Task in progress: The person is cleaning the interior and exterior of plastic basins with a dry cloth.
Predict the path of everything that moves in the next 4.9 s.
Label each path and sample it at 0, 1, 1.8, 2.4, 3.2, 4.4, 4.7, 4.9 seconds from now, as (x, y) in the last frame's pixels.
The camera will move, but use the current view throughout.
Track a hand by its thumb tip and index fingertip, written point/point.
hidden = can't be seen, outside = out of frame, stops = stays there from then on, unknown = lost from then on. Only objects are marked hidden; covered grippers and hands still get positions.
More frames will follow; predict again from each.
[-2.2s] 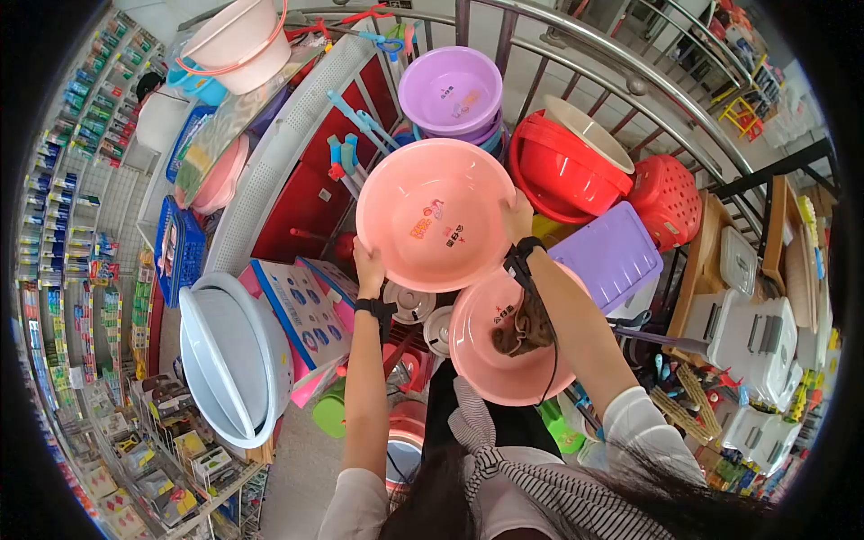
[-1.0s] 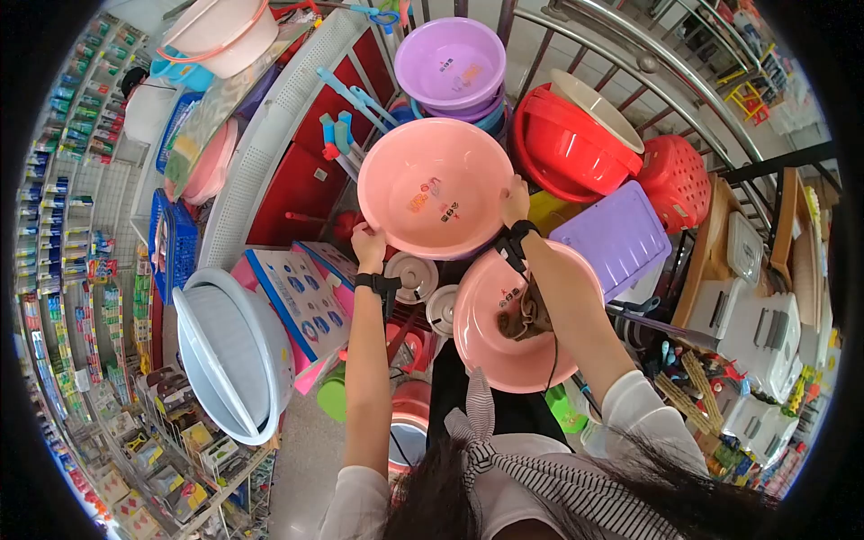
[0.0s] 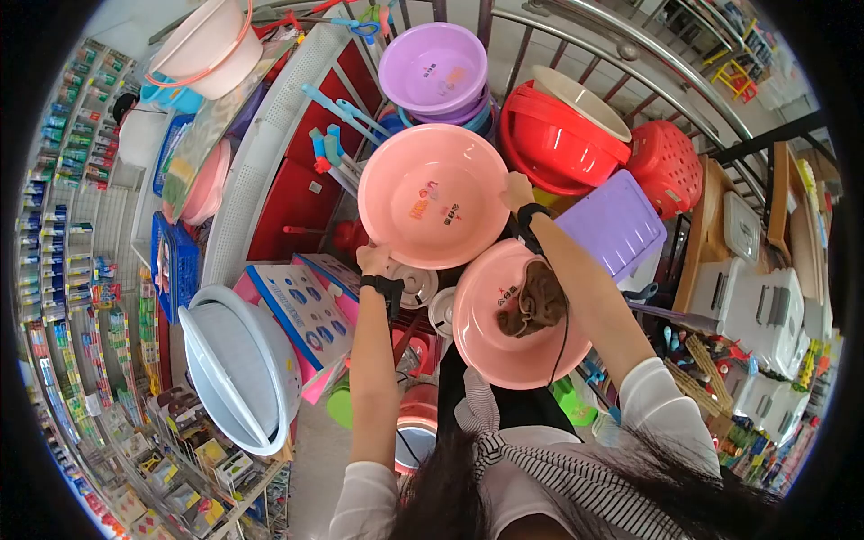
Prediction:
pink plastic basin: (433, 196) (415, 324) (333, 376) (429, 348) (510, 409) (512, 420) (499, 424) (504, 417)
brown cloth: (532, 302) hidden (533, 302) (578, 398) (660, 377) (455, 414) (481, 359) (451, 404)
left hand: (392, 243)/(390, 240) (393, 445)/(375, 415) (364, 482)/(330, 458) (418, 462)/(384, 431) (415, 451)/(397, 433) (423, 453)/(421, 431) (420, 459)/(412, 431) (419, 458)/(414, 431)
right hand: (501, 193)/(506, 184) (611, 285)/(597, 274) (536, 300)/(549, 284) (562, 399)/(576, 370) (647, 376)/(661, 363) (467, 439)/(449, 435) (482, 365)/(476, 352) (446, 422)/(438, 416)

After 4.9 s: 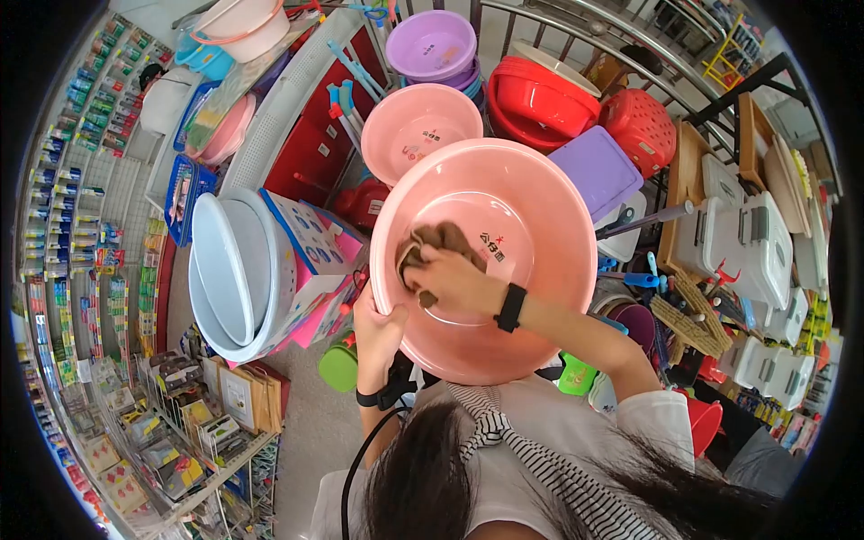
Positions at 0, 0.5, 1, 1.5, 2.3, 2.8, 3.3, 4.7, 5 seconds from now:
brown cloth: (435, 255) (495, 220) (508, 290) (450, 278) (451, 272) (493, 234) (481, 326) (487, 241) (504, 311)
left hand: (402, 308)/(398, 273) (400, 317)/(397, 284) (405, 321)/(398, 287) (403, 313)/(399, 283) (404, 303)/(401, 273) (403, 311)/(398, 279) (413, 308)/(410, 277) (415, 322)/(410, 291) (415, 315)/(409, 287)
right hand: (430, 283)/(423, 272) (484, 243)/(481, 225) (497, 272)/(497, 260) (434, 328)/(420, 311) (455, 326)/(442, 316) (478, 254)/(486, 234) (457, 344)/(443, 329) (481, 239)/(479, 229) (512, 298)/(511, 288)

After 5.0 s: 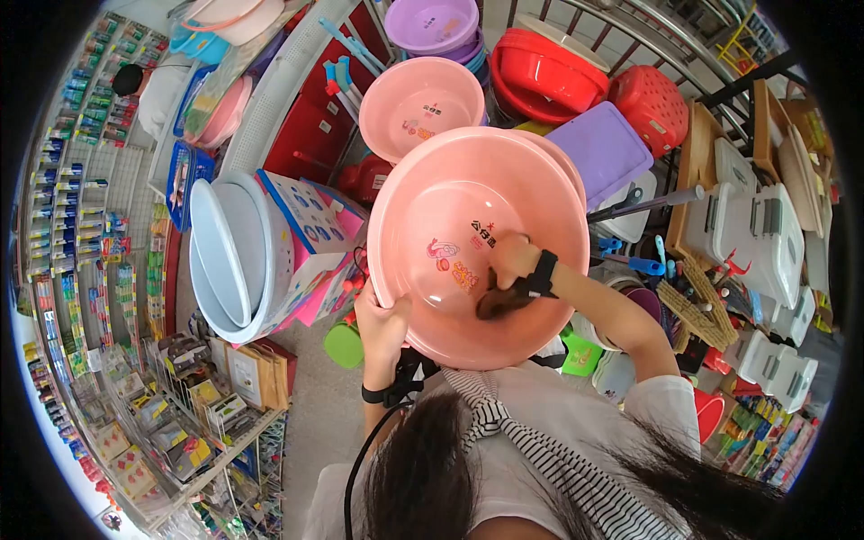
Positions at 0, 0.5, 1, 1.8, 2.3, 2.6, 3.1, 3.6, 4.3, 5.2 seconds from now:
pink plastic basin: (477, 247) (476, 243) (497, 225) (498, 229) (497, 227) (495, 229) (476, 245) (480, 241) (488, 234) (481, 232)
brown cloth: (502, 292) (450, 232) (425, 237) (435, 220) (441, 231) (442, 228) (491, 253) (473, 309) (429, 254) (432, 229)
right hand: (510, 279)/(510, 268) (445, 230)/(434, 190) (412, 296)/(405, 199) (429, 239)/(440, 156) (430, 259)/(419, 192) (426, 248)/(419, 193) (482, 233)/(490, 224) (469, 300)/(477, 294) (410, 254)/(407, 212) (448, 263)/(422, 228)

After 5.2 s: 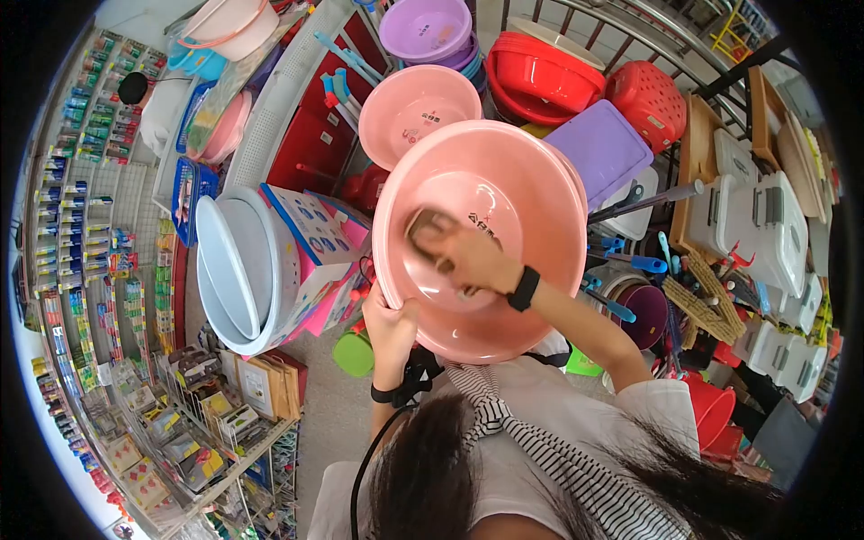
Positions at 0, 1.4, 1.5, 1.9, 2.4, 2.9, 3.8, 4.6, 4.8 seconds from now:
pink plastic basin: (481, 239) (465, 239) (467, 235) (464, 246) (472, 244) (495, 243) (474, 248) (504, 236) (508, 237)
brown cloth: (433, 238) (457, 277) (456, 265) (493, 248) (473, 300) (451, 215) (463, 308) (410, 206) (394, 247)
left hand: (408, 299)/(405, 269) (398, 302)/(394, 272) (397, 304)/(393, 274) (402, 307)/(397, 277) (403, 310)/(400, 281) (416, 307)/(413, 281) (408, 308)/(406, 282) (421, 309)/(420, 297) (423, 311)/(421, 303)
right hand: (450, 270)/(424, 236) (467, 309)/(436, 297) (470, 289)/(444, 276) (495, 255)/(493, 243) (481, 297)/(458, 292) (430, 240)/(426, 202) (463, 325)/(445, 321) (418, 241)/(408, 186) (421, 286)/(388, 262)

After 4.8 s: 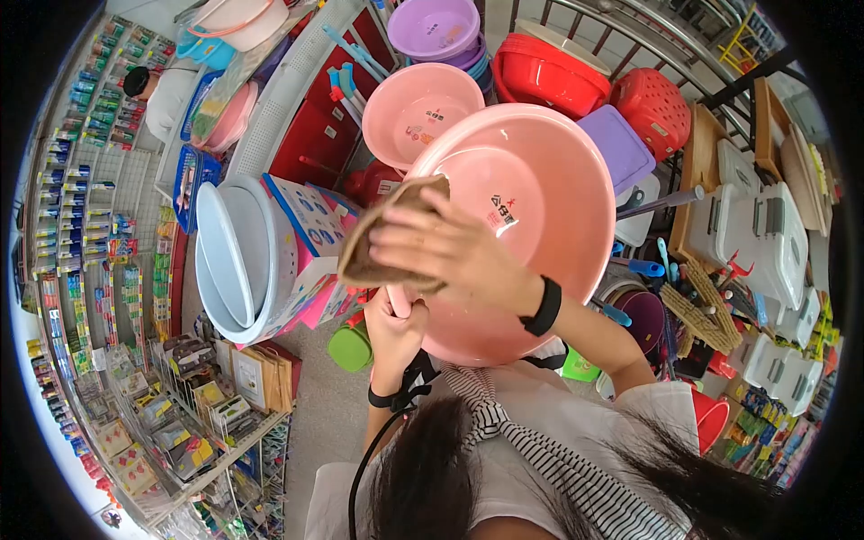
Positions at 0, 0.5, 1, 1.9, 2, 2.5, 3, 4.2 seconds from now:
pink plastic basin: (505, 232) (505, 231) (480, 243) (443, 216) (448, 222) (452, 242) (465, 238) (476, 219)
brown cloth: (390, 236) (396, 221) (444, 143) (413, 198) (414, 198) (448, 166) (483, 146) (415, 210)
left hand: (417, 303)/(415, 295) (419, 304)/(414, 299) (413, 292)/(410, 276) (398, 267)/(384, 285) (390, 272)/(380, 290) (403, 278)/(393, 303) (411, 285)/(400, 309) (406, 273)/(392, 293)
right hand: (416, 277)/(383, 250) (420, 269)/(384, 251) (461, 165)/(429, 124) (423, 243)/(399, 219) (422, 246)/(400, 222) (448, 212)/(437, 166) (469, 202)/(452, 162) (422, 258)/(399, 223)

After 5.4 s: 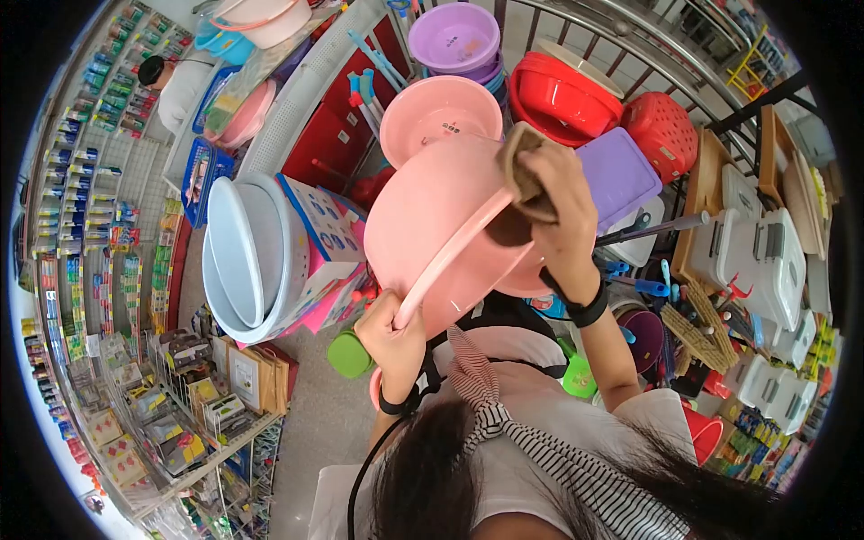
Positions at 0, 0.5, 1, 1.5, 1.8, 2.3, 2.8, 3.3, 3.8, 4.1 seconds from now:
pink plastic basin: (456, 232) (484, 229) (460, 222) (447, 221) (481, 216) (460, 218) (450, 224) (458, 229) (461, 227) (450, 232)
brown cloth: (524, 182) (446, 233) (496, 206) (522, 187) (438, 244) (506, 203) (524, 190) (526, 203) (466, 243) (497, 222)
left hand: (411, 297)/(396, 317) (424, 282)/(404, 304) (432, 267)/(398, 289) (403, 292)/(394, 311) (418, 286)/(408, 300) (416, 275)/(403, 289) (415, 290)/(402, 309) (415, 298)/(398, 318) (435, 284)/(425, 294) (418, 298)/(407, 308)
right hand: (507, 207)/(510, 172) (453, 282)/(423, 261) (507, 223)/(503, 186) (516, 207)/(515, 169) (446, 295)/(422, 270) (510, 221)/(504, 189) (515, 213)/(518, 173) (510, 230)/(505, 199) (476, 275)/(457, 249) (489, 257)/(480, 228)

